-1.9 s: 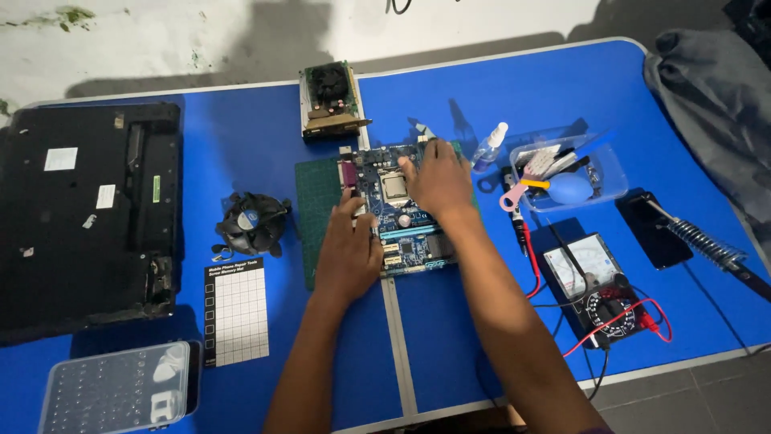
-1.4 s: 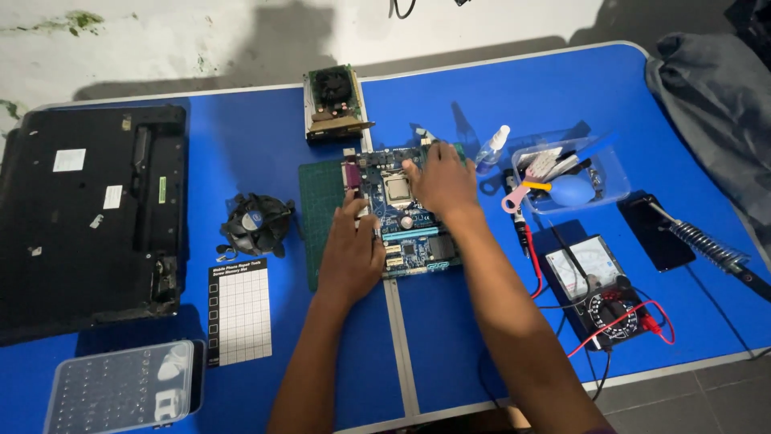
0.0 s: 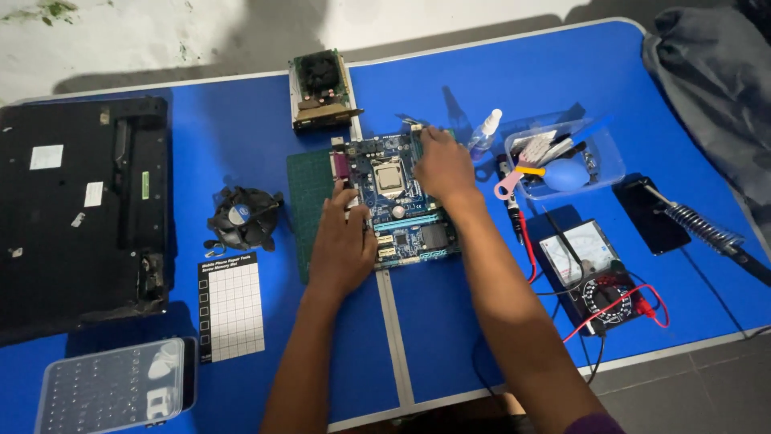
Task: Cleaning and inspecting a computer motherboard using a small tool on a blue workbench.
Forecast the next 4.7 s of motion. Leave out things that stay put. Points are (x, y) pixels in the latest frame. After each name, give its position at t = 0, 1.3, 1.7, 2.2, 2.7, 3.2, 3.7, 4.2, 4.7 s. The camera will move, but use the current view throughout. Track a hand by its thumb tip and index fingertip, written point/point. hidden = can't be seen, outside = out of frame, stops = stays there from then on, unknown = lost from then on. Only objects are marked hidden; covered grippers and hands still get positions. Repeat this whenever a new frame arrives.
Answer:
right hand: (424, 162)/(424, 136) (403, 150)/(425, 140) (396, 146)/(427, 137) (395, 150)/(427, 139) (395, 148)/(428, 133) (391, 146)/(429, 132) (393, 141)/(426, 133) (396, 139)/(427, 136) (401, 144)/(430, 132)

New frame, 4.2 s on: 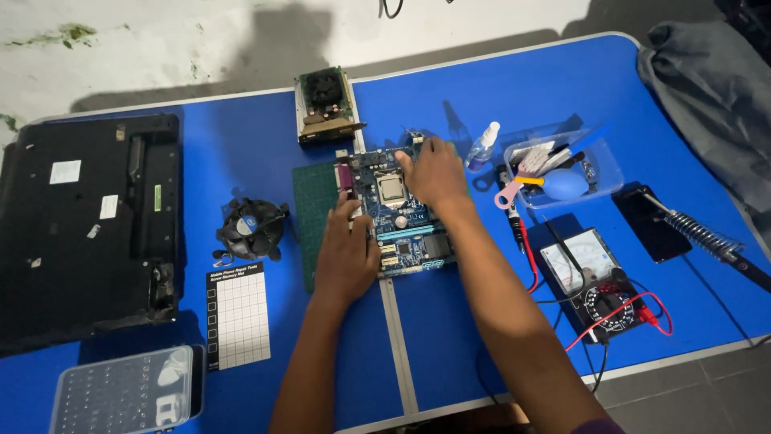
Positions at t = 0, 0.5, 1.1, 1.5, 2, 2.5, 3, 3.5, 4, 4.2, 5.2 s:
right hand: (398, 151)/(428, 148) (402, 155)/(430, 144) (416, 161)/(431, 145) (410, 161)/(424, 150) (416, 168)/(426, 160) (453, 149)/(448, 141) (415, 177)/(432, 157) (416, 185)/(427, 170) (412, 194)/(426, 170) (422, 191)/(426, 178) (412, 187)/(430, 171)

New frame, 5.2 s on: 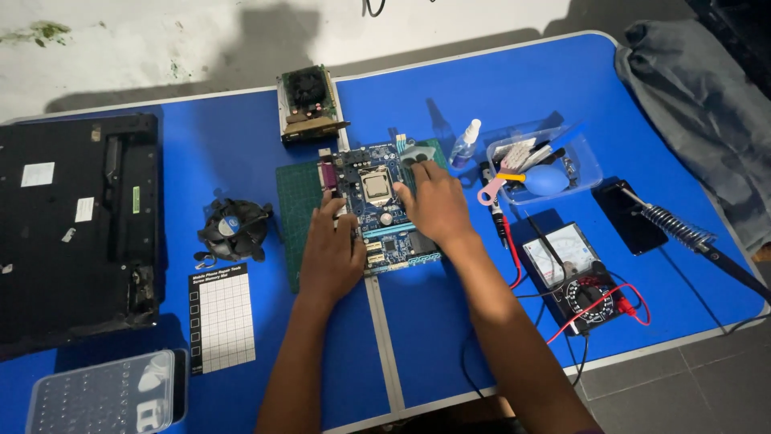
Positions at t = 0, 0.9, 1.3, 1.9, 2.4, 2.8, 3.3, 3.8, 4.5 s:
small grey cleaning cloth: (417, 157) (422, 164) (422, 150) (416, 177) (424, 171) (424, 176) (425, 179) stops
right hand: (395, 185)/(413, 169) (422, 192)/(416, 180) (446, 162)/(438, 141) (425, 196)/(420, 197) (414, 197)/(421, 189) (417, 193)/(421, 197) (411, 202)/(421, 200) (405, 198)/(422, 212) (396, 194)/(415, 207)

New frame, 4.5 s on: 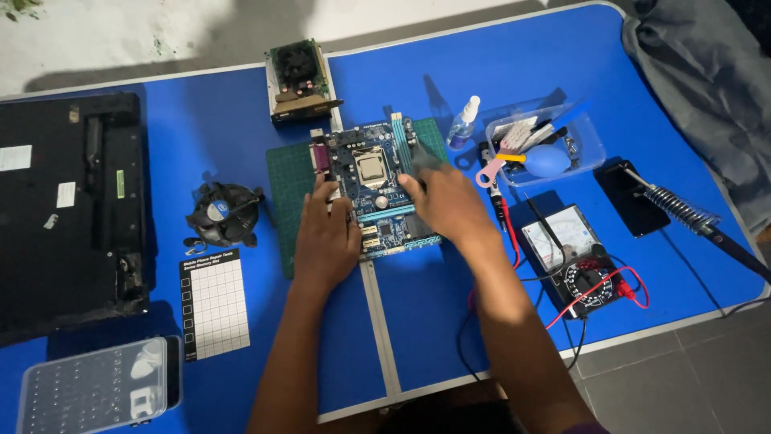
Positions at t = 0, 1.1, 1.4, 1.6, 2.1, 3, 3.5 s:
small grey cleaning cloth: (425, 163) (412, 177) (408, 161) (407, 164) (400, 145) (394, 127) (399, 140)
right hand: (391, 176)/(411, 190) (401, 199)/(408, 184) (385, 196)/(409, 169) (383, 190)/(409, 175) (382, 164)/(400, 155) (376, 152)/(395, 134) (386, 159)/(390, 167)

